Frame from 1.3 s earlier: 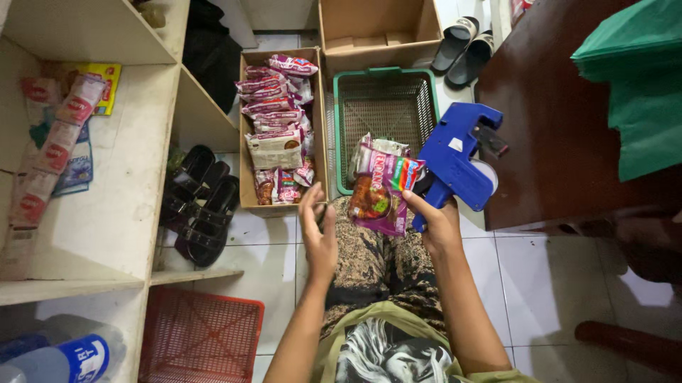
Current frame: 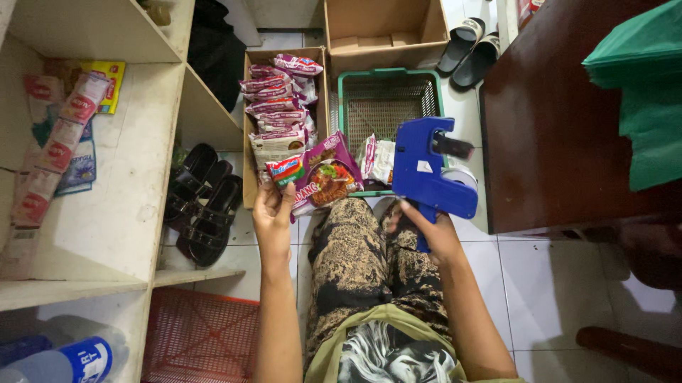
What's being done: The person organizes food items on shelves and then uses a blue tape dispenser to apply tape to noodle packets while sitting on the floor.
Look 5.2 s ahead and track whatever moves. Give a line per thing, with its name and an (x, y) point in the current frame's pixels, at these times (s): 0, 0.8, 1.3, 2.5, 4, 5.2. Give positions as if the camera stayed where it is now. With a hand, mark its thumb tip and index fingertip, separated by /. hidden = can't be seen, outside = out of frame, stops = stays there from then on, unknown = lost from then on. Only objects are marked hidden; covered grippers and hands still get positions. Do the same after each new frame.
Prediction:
blue tape dispenser gun: (428, 170) (417, 179) (424, 181) (408, 192) (384, 195) (453, 158)
purple noodle packet: (318, 176) (326, 154) (335, 154) (343, 155) (338, 154) (346, 142)
left hand: (291, 188)/(284, 180) (306, 168)/(296, 158) (307, 162)/(306, 157) (320, 163)/(321, 154) (313, 165)/(315, 156) (310, 148)/(314, 140)
right hand: (404, 206)/(400, 205) (394, 212)/(393, 210) (404, 221)/(397, 220) (390, 224)/(391, 221) (377, 228)/(388, 204) (416, 193)/(431, 181)

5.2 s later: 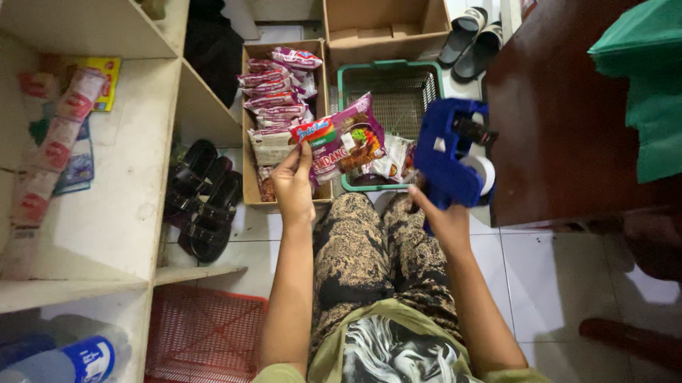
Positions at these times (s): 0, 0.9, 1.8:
blue tape dispenser gun: (450, 154) (446, 151) (356, 141)
purple noodle packet: (341, 139) (395, 152) (395, 152)
purple noodle packet: (266, 184) (266, 184) (291, 166)
left hand: (304, 146)/(308, 137) (340, 178)/(337, 166) (272, 177)/(273, 159)
right hand: (413, 191)/(428, 178) (418, 178)/(429, 169) (340, 177)/(347, 168)

